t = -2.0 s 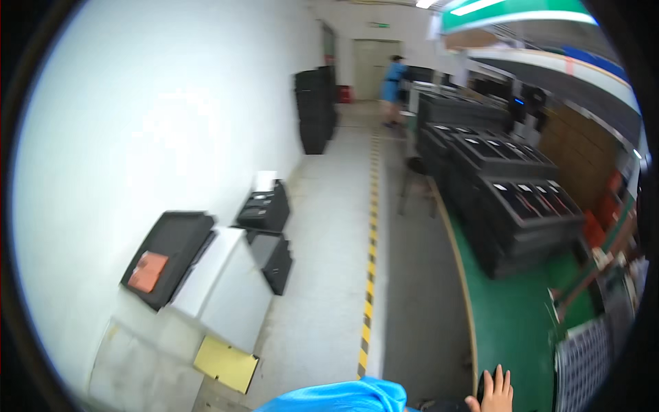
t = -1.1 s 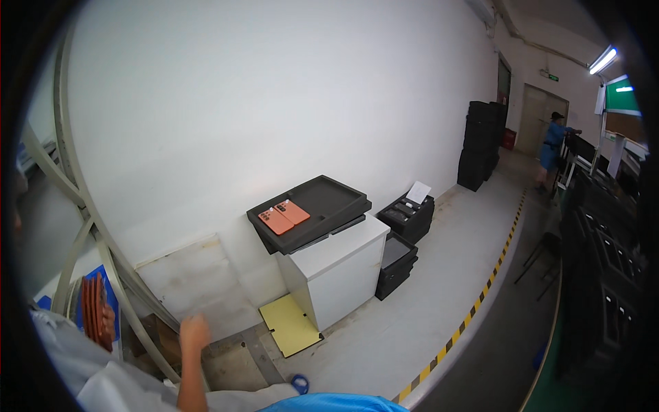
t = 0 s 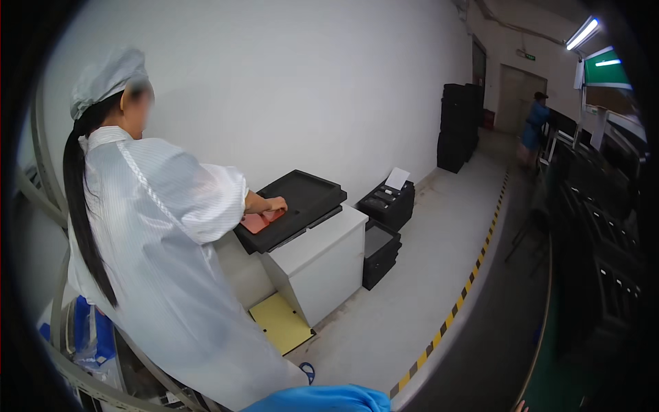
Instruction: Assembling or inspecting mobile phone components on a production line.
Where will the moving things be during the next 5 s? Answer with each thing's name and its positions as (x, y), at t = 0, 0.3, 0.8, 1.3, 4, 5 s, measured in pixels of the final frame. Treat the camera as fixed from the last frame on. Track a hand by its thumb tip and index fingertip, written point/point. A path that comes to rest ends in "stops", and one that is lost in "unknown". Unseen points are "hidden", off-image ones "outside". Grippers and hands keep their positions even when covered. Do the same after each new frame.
left hand: (252, 191)/(259, 189) (240, 183)/(248, 178) (215, 180)/(222, 173) (219, 218)/(236, 214) unknown

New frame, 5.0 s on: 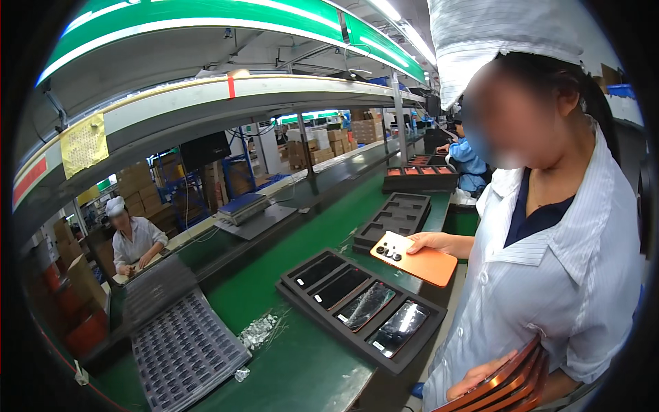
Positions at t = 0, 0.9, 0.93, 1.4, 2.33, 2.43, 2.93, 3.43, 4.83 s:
left hand: outside/(325, 405) outside outside outside outside outside unknown
right hand: outside outside outside outside outside outside outside outside (264, 360)/(271, 358)

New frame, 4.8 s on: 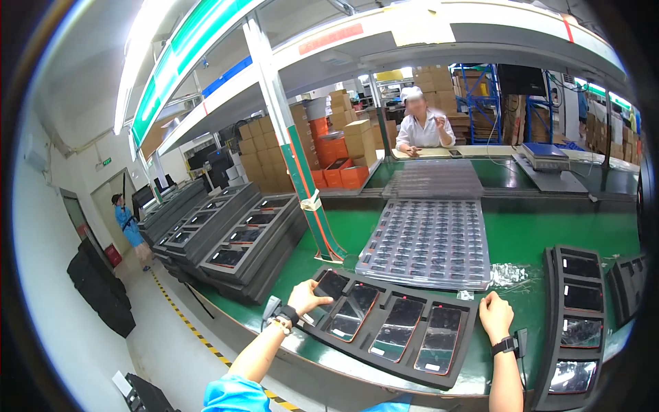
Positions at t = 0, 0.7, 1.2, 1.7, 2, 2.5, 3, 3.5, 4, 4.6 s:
bunch of orange phones: (329, 290) (353, 310) (353, 313) (403, 327) (409, 331) (456, 332) (455, 316) (434, 333) (425, 340) (418, 346)
left hand: (330, 299)/(316, 287) (358, 305)/(342, 293) (365, 305)/(361, 308) (409, 317)/(409, 324) (416, 321)/(416, 327) (460, 325)/(459, 331) (449, 342)/(439, 333) (408, 351)/(427, 337) (406, 351)/(432, 327) (392, 364)/(431, 335)
right hand: (484, 300)/(488, 303) (480, 301)/(483, 304) (479, 299)/(482, 302) (481, 298)/(484, 301) (481, 297)/(484, 301) (481, 297)/(484, 300) (478, 300)/(481, 302) (482, 300)/(485, 303) (445, 322)/(439, 326) (440, 367)/(447, 344)

